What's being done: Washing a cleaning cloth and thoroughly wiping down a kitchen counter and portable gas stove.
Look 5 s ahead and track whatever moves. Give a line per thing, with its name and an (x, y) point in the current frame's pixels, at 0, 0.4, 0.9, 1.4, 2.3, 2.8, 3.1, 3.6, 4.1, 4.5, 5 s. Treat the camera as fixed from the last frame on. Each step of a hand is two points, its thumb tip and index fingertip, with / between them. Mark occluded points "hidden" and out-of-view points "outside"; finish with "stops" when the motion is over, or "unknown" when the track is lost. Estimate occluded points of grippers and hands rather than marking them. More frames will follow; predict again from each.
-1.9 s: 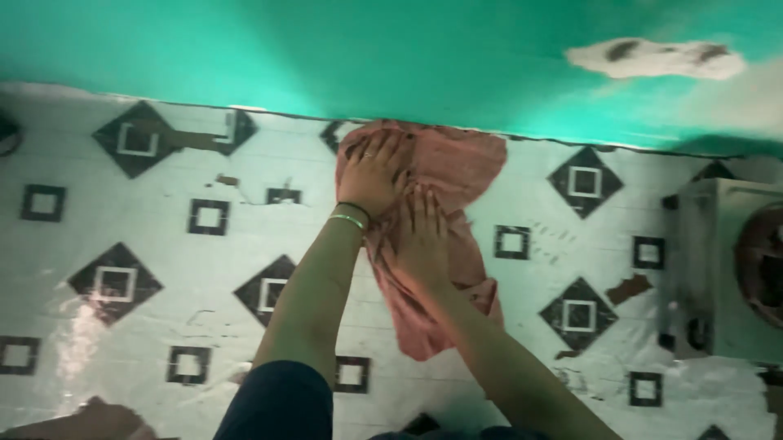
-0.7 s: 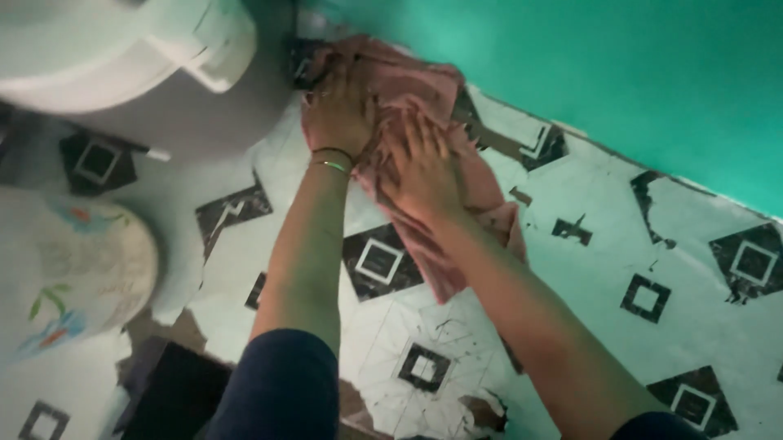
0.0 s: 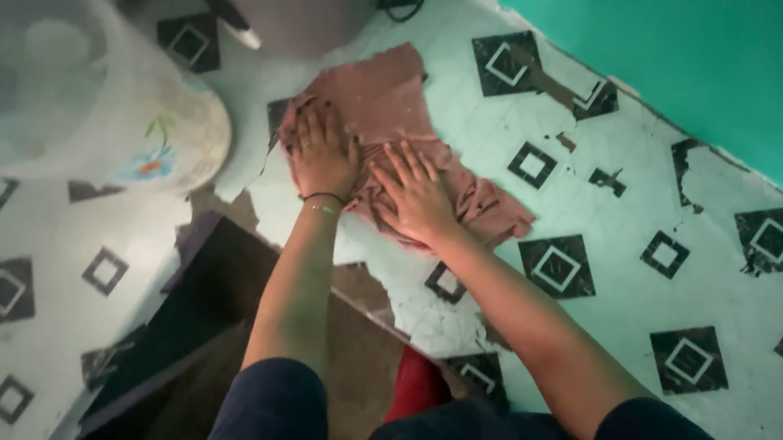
pink cleaning cloth: (385, 147) (351, 233) (471, 326) (594, 427) outside outside outside outside outside (672, 347) (438, 163)
left hand: (356, 140)/(328, 103) (314, 228)/(274, 212) (435, 325)/(382, 339) (562, 422)/(504, 421) outside outside outside outside outside outside/(573, 414) (458, 364)/(463, 343)
right hand: (378, 204)/(374, 162) (363, 306)/(346, 268) (496, 375)/(486, 342) outside outside outside outside outside outside (623, 362)/(657, 332) (403, 198)/(415, 161)

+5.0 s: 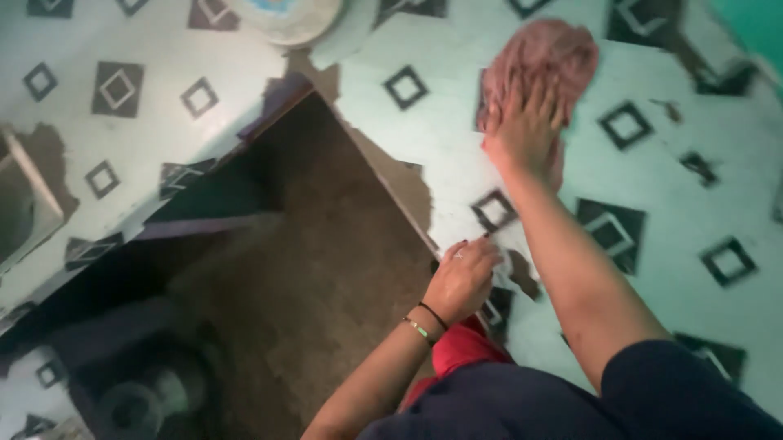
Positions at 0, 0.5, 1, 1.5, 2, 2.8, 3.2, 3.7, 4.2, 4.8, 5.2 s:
pink cleaning cloth: (541, 76) (348, 109) (443, 273) outside outside outside outside outside outside outside outside
left hand: (483, 277)/(496, 259) (368, 253)/(373, 237) (387, 339)/(395, 333) outside outside outside outside outside outside outside outside
right hand: (490, 105)/(517, 68) (347, 150)/(332, 123) (448, 306)/(440, 286) outside outside outside outside outside outside outside outside

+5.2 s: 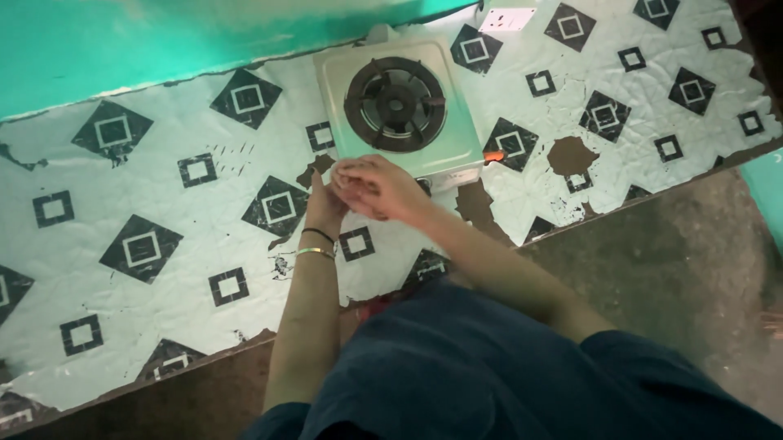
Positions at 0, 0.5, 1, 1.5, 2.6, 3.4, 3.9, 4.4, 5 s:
pink cleaning cloth: (358, 189) (448, 156) (341, 166) (308, 97) (311, 122) (363, 196) (417, 218) (450, 175) (422, 166)
left hand: (313, 172)/(352, 178) (322, 187)/(350, 187) (321, 187)/(351, 187) (328, 183)/(350, 190) (331, 188)/(324, 188) (322, 199)/(331, 199) (356, 187)/(346, 191) stops
right hand: (358, 190)/(350, 167) (446, 156)/(442, 142) (337, 177)/(334, 156) (298, 85)/(307, 78) (300, 174)/(312, 164) (363, 208)/(349, 192) (412, 230)/(402, 219) (442, 173)/(440, 165) (411, 175)/(410, 159)

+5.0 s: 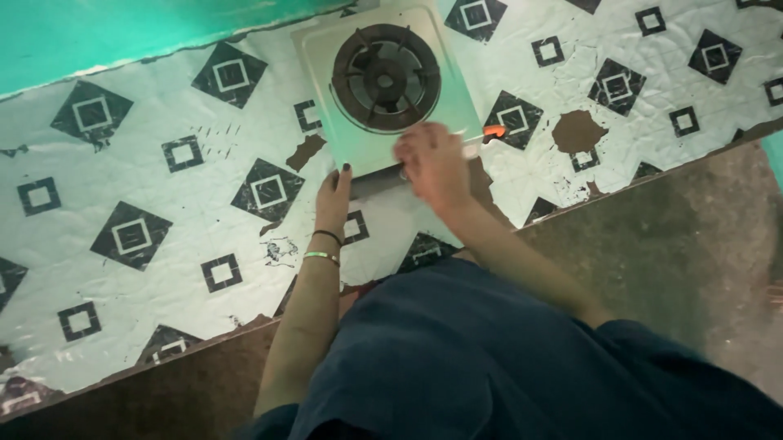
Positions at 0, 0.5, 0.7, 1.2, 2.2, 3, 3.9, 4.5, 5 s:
pink cleaning cloth: (418, 149) (318, 133) (329, 168) (340, 257) outside outside outside outside outside
left hand: (348, 168)/(343, 172) (308, 181)/(341, 174) (297, 198)/(327, 186) (299, 272)/(304, 255) outside outside outside outside outside
right hand: (407, 159)/(406, 142) (319, 149)/(307, 131) (328, 191)/(324, 183) (329, 238)/(318, 237) outside outside outside outside outside

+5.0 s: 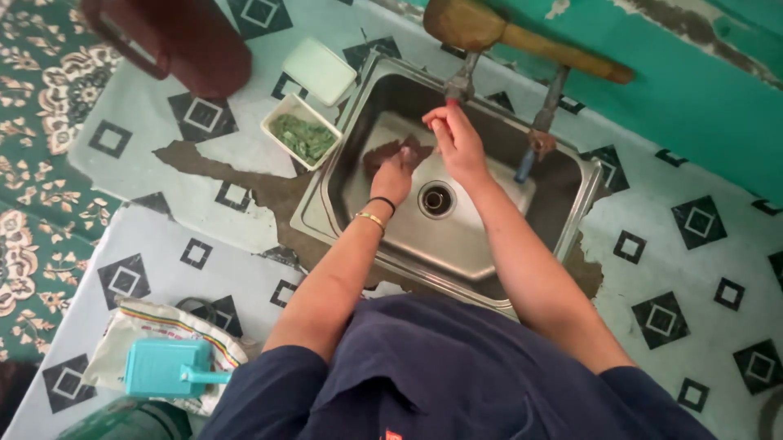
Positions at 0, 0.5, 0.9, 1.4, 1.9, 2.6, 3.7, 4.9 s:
pink cleaning cloth: (396, 156) (394, 158) (425, 150) (435, 138) (431, 142) (424, 152) (427, 165) (411, 194)
left hand: (409, 158)/(413, 149) (436, 148)/(433, 143) (437, 134)/(441, 136) (437, 152)/(431, 117) (428, 141)/(428, 125) (421, 140)/(428, 145) (443, 192)/(447, 187) (449, 225)/(448, 223)
right hand: (433, 123)/(429, 121) (435, 117)/(435, 127) (436, 162)/(453, 123) (456, 128)/(449, 125) (439, 178)/(466, 142) (434, 160)/(426, 143) (426, 160)/(424, 166) (396, 180)/(407, 193)

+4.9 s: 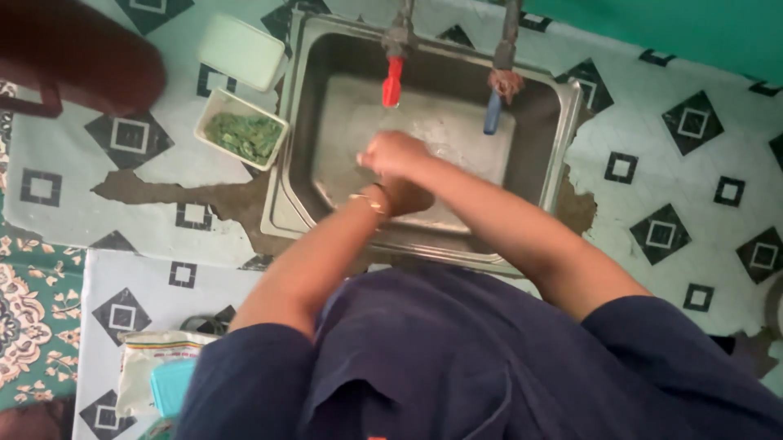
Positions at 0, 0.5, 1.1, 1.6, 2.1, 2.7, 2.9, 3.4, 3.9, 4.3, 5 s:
pink cleaning cloth: (382, 169) (385, 164) (392, 193) (466, 215) (626, 355) outside outside outside outside outside outside
left hand: (429, 192)/(428, 189) (365, 144)/(372, 130) (380, 166)/(369, 151) (459, 181)/(455, 171) (637, 318)/(632, 315) outside outside outside outside outside outside
right hand: (361, 158)/(377, 169) (396, 111)/(397, 92) (395, 111)/(395, 114) (481, 230)/(495, 210) (673, 380)/(687, 366) outside outside outside outside outside outside

